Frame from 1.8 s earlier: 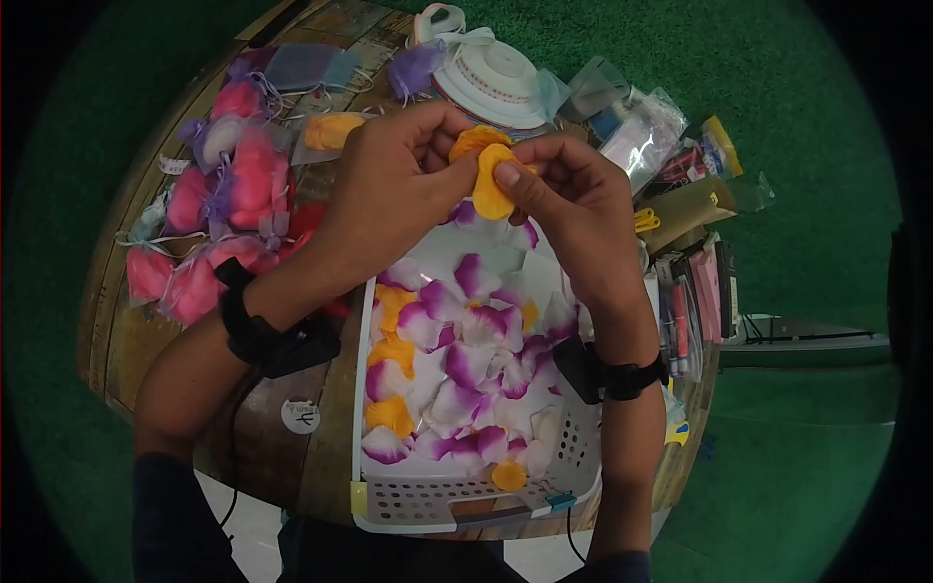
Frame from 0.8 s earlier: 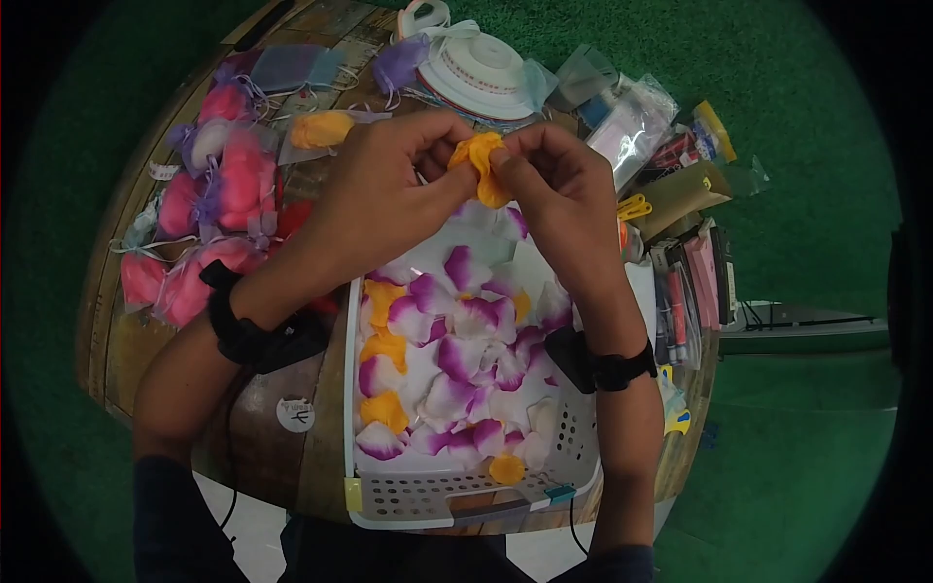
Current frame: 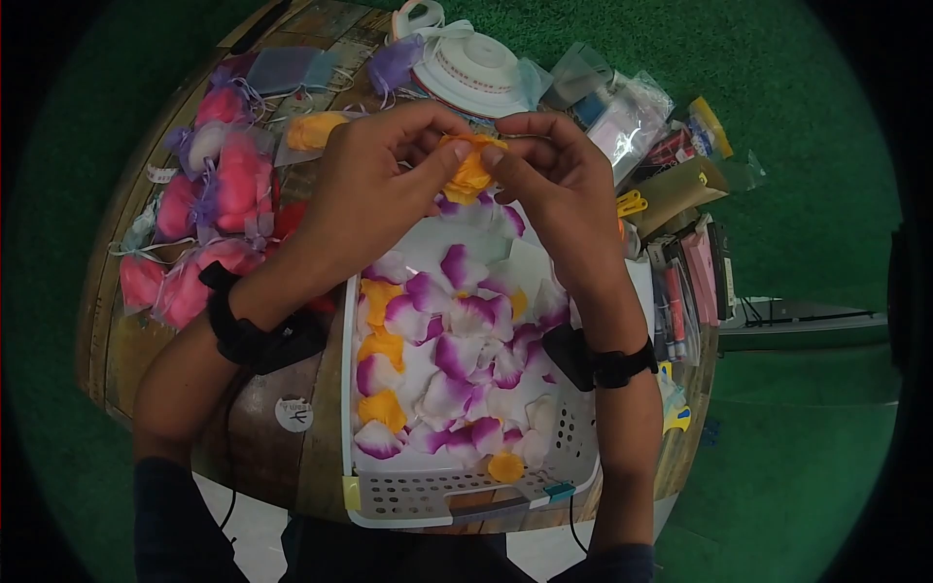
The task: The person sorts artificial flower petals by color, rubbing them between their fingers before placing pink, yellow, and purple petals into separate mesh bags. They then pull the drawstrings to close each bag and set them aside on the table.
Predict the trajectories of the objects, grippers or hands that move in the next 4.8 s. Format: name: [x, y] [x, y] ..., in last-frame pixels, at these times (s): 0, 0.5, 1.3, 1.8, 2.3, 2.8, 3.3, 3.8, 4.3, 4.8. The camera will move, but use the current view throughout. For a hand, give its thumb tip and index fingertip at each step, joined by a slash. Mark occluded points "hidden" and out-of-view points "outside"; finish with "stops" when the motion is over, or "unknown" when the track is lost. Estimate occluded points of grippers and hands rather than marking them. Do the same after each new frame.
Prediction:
stack of orange-yellow petals: [469, 166] [479, 157] [509, 146] [480, 156] [476, 156] [462, 166] [466, 168] [468, 164] [463, 146] [456, 141]
yellow petal: [380, 299] [380, 299] [380, 299] [380, 299] [380, 299] [380, 299] [380, 299] [380, 299] [380, 289] [435, 245]
left hand: [464, 153]/[465, 142] [475, 155]/[473, 140] [477, 159]/[478, 129] [473, 161]/[466, 136] [476, 161]/[464, 128] [478, 169]/[474, 145] [479, 163]/[471, 146] [470, 158]/[471, 144] [456, 135]/[459, 125] [451, 131]/[456, 122]
right hand: [495, 144]/[500, 136] [499, 147]/[497, 140] [552, 127]/[549, 126] [509, 147]/[504, 145] [502, 147]/[493, 149] [490, 163]/[483, 158] [498, 167]/[488, 157] [490, 166]/[490, 162] [390, 299]/[392, 283] [434, 257]/[445, 235]

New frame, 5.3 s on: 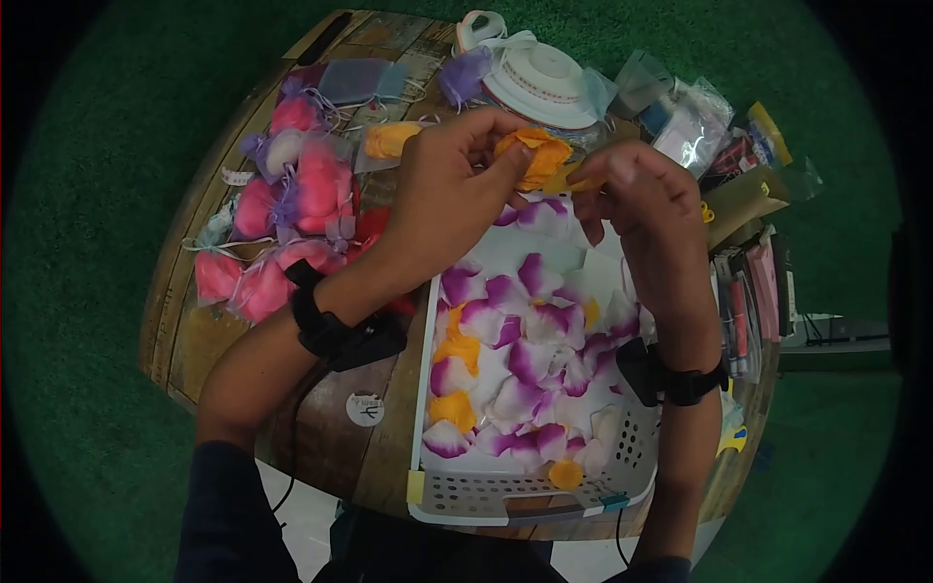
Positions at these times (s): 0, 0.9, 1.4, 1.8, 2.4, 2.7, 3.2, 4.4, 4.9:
stack of orange-yellow petals: [536, 157] [526, 159] [532, 163] [549, 177] [554, 169] [551, 172] [547, 157] [546, 150] [545, 160]
yellow petal: [571, 179] [569, 180] [548, 202] [556, 181] hidden hidden hidden hidden hidden
yellow petal: [458, 351] [458, 351] [458, 351] [458, 351] [458, 351] [458, 351] [458, 351] [544, 186] [593, 202]
left hand: [529, 149]/[531, 141] [536, 161]/[540, 155] [533, 166]/[540, 157] [548, 177]/[553, 156] [565, 178]/[565, 156] [551, 168]/[554, 153] [539, 150]/[540, 136] stops
right hand: [595, 172]/[580, 174] [579, 176]/[584, 149] [547, 187]/[551, 182] [566, 168]/[567, 168] [572, 160]/[572, 164] [577, 158]/[577, 154] [526, 269]/[523, 260] [573, 192]/[556, 191] [607, 167]/[614, 166]

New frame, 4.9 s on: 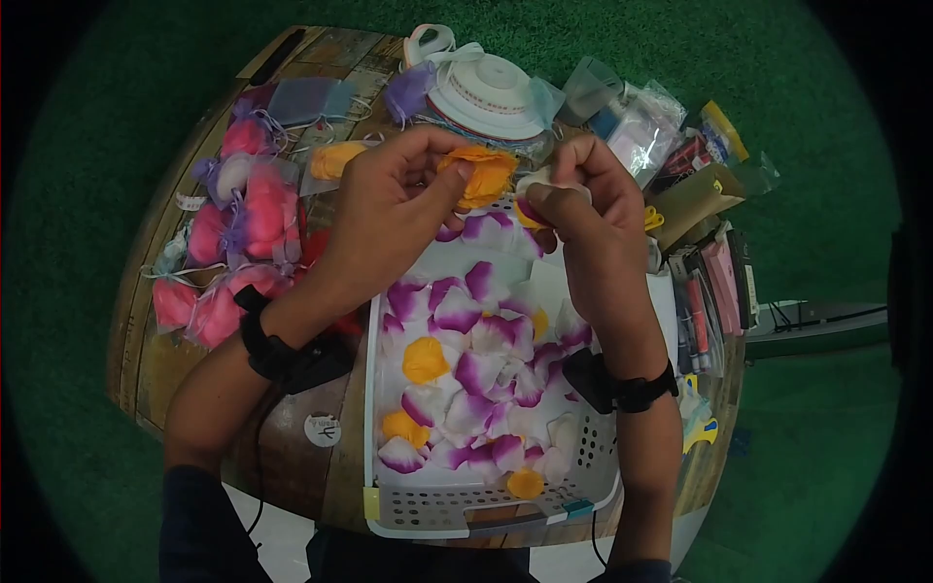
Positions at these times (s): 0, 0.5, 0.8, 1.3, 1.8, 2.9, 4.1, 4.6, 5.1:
stack of orange-yellow petals: [481, 175] [481, 172] [471, 159] [486, 178] [486, 177] [486, 178] [481, 192] [493, 198] [489, 197]
yellow petal: [526, 216] [521, 226] [517, 242] [498, 281] [507, 223] [523, 201] [500, 205] hidden hidden
purple and white petal: [542, 189] [476, 234] [490, 198] hidden hidden hidden hidden hidden hidden
left hand: [468, 167]/[472, 157] [467, 168]/[468, 156] [467, 167]/[472, 159] [472, 171]/[477, 161] [473, 171]/[476, 162] [477, 183]/[481, 168] [485, 202]/[494, 183] [494, 196]/[492, 182] [493, 194]/[495, 176]
right hand: [540, 179]/[549, 178] [476, 250]/[493, 236] [487, 220]/[490, 243] [495, 277]/[532, 264] [510, 232]/[506, 227] [499, 212]/[534, 194] [516, 195]/[516, 189] [523, 185]/[529, 176] [522, 183]/[519, 181]

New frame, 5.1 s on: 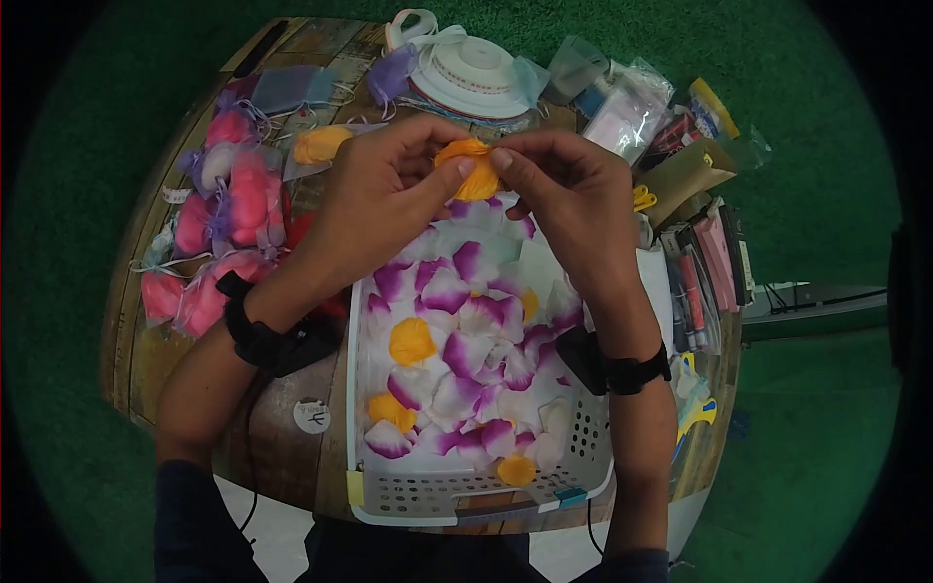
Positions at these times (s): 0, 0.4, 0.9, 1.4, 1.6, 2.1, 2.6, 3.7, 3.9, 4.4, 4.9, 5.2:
stack of orange-yellow petals: [468, 169] [466, 172] [470, 165] [465, 150] [465, 151] [462, 154] [458, 150] [458, 162] [462, 165] [473, 172] [468, 169] [465, 157]
yellow petal: [389, 411] [389, 411] [389, 411] [389, 411] [394, 413] [437, 246] [469, 179] [479, 174] [479, 171] hidden hidden hidden
left hand: [471, 165]/[474, 148] [471, 170]/[476, 149] [468, 160]/[474, 143] [457, 145]/[460, 136] [453, 142]/[460, 136] [455, 147]/[461, 136] [458, 160]/[467, 145] [466, 166]/[474, 155] [460, 166]/[468, 151] [465, 163]/[471, 150] [467, 164]/[467, 152] [457, 151]/[457, 140]
right hand: [500, 153]/[498, 153] [492, 163]/[491, 158] [492, 160]/[493, 164] [405, 400]/[398, 383] [405, 403]/[399, 387] [458, 248]/[465, 233] [484, 170]/[488, 156] [494, 158]/[500, 164] [498, 157]/[511, 160] [487, 161]/[498, 149] [498, 148]/[497, 155] [445, 259]/[451, 262]

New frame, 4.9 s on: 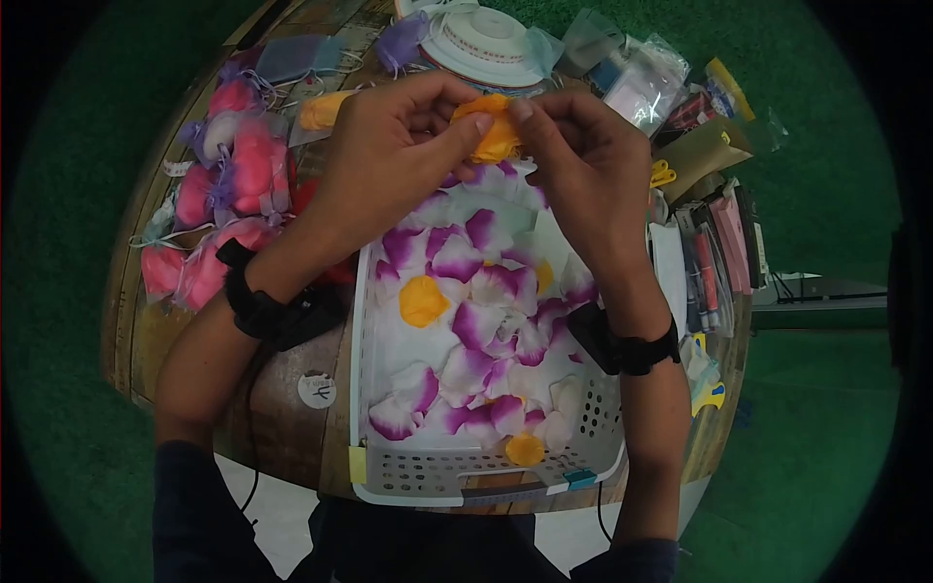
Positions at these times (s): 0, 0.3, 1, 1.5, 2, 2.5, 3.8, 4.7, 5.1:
stack of orange-yellow petals: [490, 128] [487, 116] [487, 115] [482, 115] [482, 104] [477, 101] [466, 115] [479, 115] [498, 130]
yellow petal: [423, 300] [423, 300] [425, 265] [553, 120] [496, 134] [491, 138] [502, 118] [492, 138] hidden
left hand: [490, 122]/[488, 111] [479, 109]/[478, 99] [478, 108]/[480, 99] [475, 110]/[478, 100] [478, 109]/[483, 101] [474, 110]/[483, 99] [477, 123]/[483, 109] [479, 125]/[484, 110] [493, 121]/[492, 115]
right hand: [522, 107]/[520, 116] [465, 222]/[469, 227] [449, 276]/[451, 252] [539, 121]/[538, 112] [505, 146]/[505, 121] [512, 130]/[507, 116] [525, 121]/[529, 112] [516, 131]/[516, 131] [520, 125]/[518, 128]

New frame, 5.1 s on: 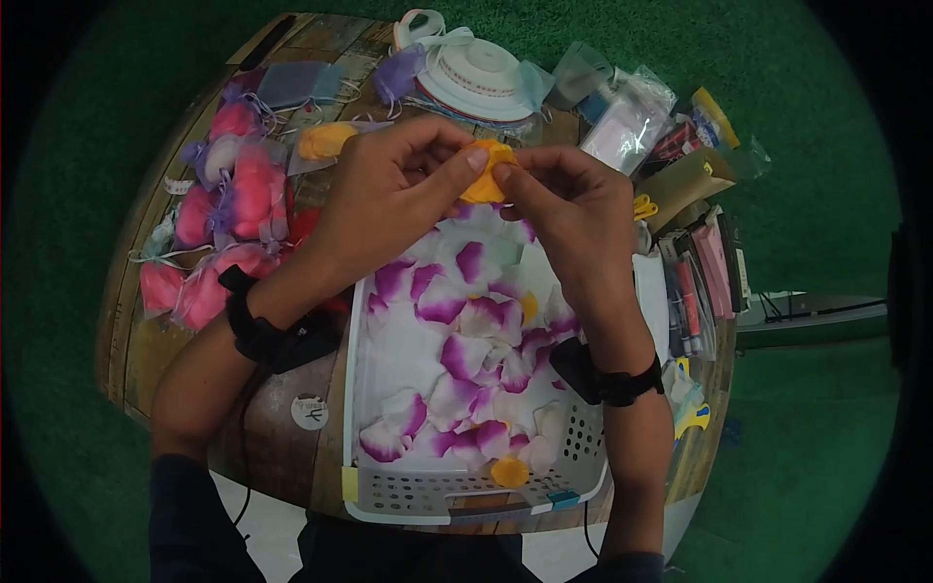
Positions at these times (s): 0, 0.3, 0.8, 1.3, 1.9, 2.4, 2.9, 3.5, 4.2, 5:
right hand: [507, 166]/[506, 168] [509, 169]/[507, 168] [512, 171]/[508, 171] [509, 166]/[506, 160] [528, 159]/[523, 163] [521, 153]/[513, 153] [530, 157]/[519, 146] [508, 171]/[505, 170] [486, 258]/[500, 242] [499, 277]/[513, 273]

